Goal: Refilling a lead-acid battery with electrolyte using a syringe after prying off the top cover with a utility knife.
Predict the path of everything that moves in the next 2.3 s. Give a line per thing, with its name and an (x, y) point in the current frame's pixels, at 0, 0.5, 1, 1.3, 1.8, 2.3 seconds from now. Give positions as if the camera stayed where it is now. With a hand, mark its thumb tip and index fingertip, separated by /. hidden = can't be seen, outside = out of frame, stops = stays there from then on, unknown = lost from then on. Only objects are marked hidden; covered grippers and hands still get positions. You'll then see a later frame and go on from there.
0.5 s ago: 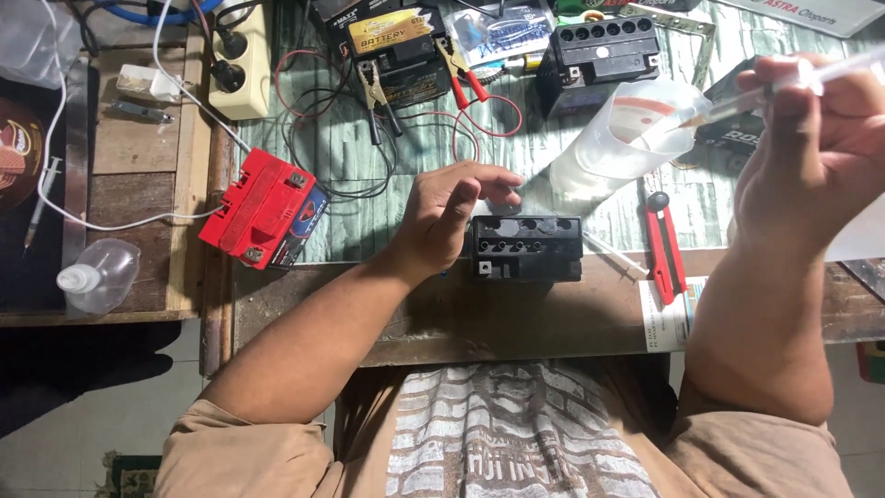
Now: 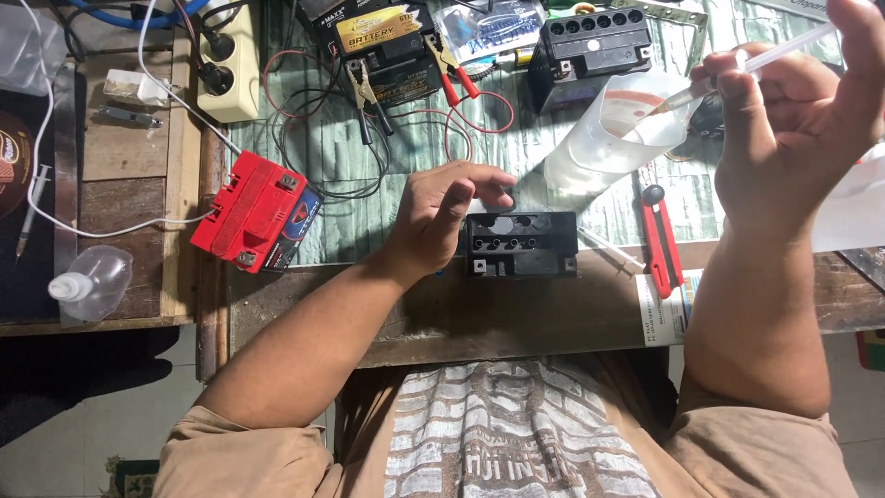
right hand: (735, 60)/(832, 10) (713, 64)/(800, 18) (714, 67)/(789, 21) (708, 68)/(773, 28) (709, 71)/(765, 34) (705, 74)/(751, 39)

